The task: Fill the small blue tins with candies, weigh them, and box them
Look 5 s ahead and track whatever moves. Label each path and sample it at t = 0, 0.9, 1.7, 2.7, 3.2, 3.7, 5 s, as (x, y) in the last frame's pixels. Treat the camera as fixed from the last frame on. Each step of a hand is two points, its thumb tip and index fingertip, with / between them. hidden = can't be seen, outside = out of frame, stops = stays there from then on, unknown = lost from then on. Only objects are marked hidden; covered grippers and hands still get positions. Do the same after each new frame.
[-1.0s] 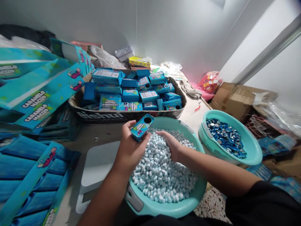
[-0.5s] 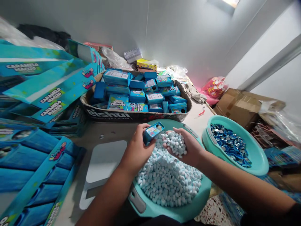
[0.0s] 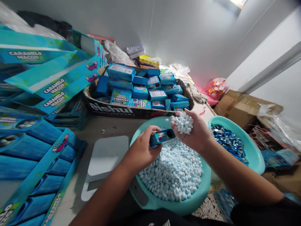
small blue candy tin: (162, 136) (164, 139) (164, 139) (163, 138) (165, 137) (165, 138) (156, 134)
handful of white and pale blue candies: (183, 123) (186, 121) (185, 122) (179, 126) (178, 127) (172, 134) hidden
left hand: (160, 145)/(161, 132) (160, 148)/(163, 134) (160, 147)/(163, 133) (160, 146)/(162, 132) (161, 146)/(163, 132) (161, 147)/(162, 133) (159, 141)/(155, 127)
right hand: (184, 110)/(179, 112) (190, 111)/(186, 111) (189, 111)/(185, 111) (185, 112)/(181, 117) (183, 113)/(178, 118) (181, 113)/(174, 121) (161, 125)/(160, 122)

